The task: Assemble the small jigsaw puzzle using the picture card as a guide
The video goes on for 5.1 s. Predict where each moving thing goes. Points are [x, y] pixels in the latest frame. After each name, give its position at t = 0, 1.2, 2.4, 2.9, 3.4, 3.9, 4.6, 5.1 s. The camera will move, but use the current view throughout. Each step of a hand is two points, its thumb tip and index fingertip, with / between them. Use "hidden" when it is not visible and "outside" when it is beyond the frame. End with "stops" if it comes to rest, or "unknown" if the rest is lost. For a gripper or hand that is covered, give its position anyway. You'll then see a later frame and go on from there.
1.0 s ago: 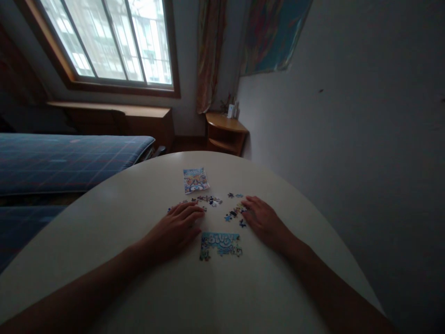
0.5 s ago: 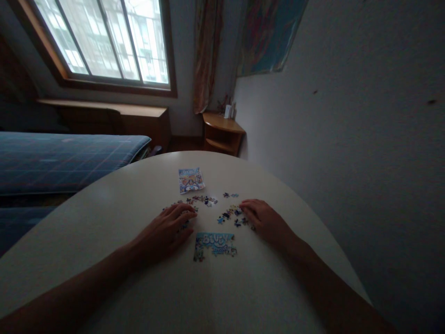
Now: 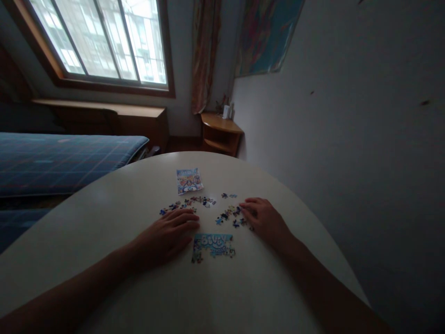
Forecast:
light blue jigsaw piece: [233, 196] [233, 196] [233, 196] [234, 196] [261, 198] [271, 201] [264, 214] [265, 215]
right hand: [243, 209]/[239, 206] [246, 206]/[240, 201] [247, 204]/[240, 194] [238, 206]/[234, 194] [265, 202]/[259, 197] [271, 205]/[269, 201] [265, 216]/[264, 216] [266, 216]/[267, 217]

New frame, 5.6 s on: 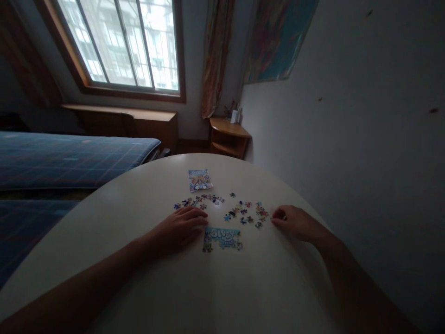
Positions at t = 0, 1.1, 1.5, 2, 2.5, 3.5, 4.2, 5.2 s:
light blue jigsaw piece: [272, 219] [271, 220] [266, 221] [224, 224] [216, 229] [217, 235] [242, 219] [259, 212]
left hand: [199, 229]/[208, 226] [201, 229]/[210, 227] [202, 228]/[211, 226] [208, 232]/[212, 226] [213, 233]/[216, 229] [207, 251]/[219, 233] [207, 256]/[219, 248] [204, 255]/[216, 249]
right hand: [274, 220]/[274, 221] [274, 222]/[273, 222] [269, 222]/[267, 224] [224, 227]/[223, 225] [218, 234]/[217, 228] [223, 249]/[220, 241] [246, 222]/[241, 222] [262, 216]/[259, 213]

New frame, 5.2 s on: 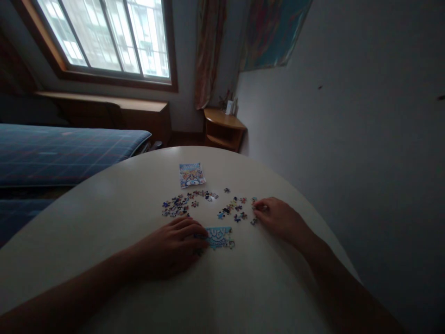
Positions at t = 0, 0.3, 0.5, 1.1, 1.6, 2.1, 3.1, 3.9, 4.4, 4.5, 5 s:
light blue jigsaw piece: [254, 207] [252, 205] [251, 205] [261, 202] [260, 201] [258, 201] [236, 211] [224, 230] stops
left hand: [195, 255]/[208, 249] [195, 253]/[208, 249] [193, 253]/[206, 250] [195, 251]/[200, 252] [195, 251]/[199, 254] [195, 252]/[202, 253] [196, 251]/[203, 253] [194, 253]/[206, 252] stops
right hand: [257, 211]/[254, 208] [255, 210]/[251, 207] [254, 209]/[250, 207] [267, 204]/[258, 203] [265, 203]/[257, 203] [261, 203]/[256, 201] [236, 213]/[234, 211] [225, 233]/[224, 233] [225, 233]/[224, 234] [228, 230]/[226, 231] [226, 231]/[226, 227]

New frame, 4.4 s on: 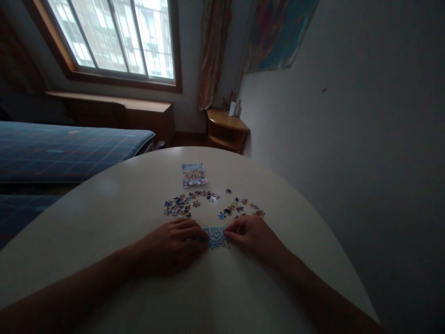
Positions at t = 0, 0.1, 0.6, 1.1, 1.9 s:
left hand: [197, 252]/[208, 251] [197, 252]/[208, 252] [196, 253]/[208, 251] [197, 252]/[209, 250] [199, 251]/[206, 235]
right hand: [226, 234]/[225, 235] [229, 231]/[227, 232] [227, 232]/[227, 228] [223, 240]/[223, 227] [222, 246]/[219, 227]

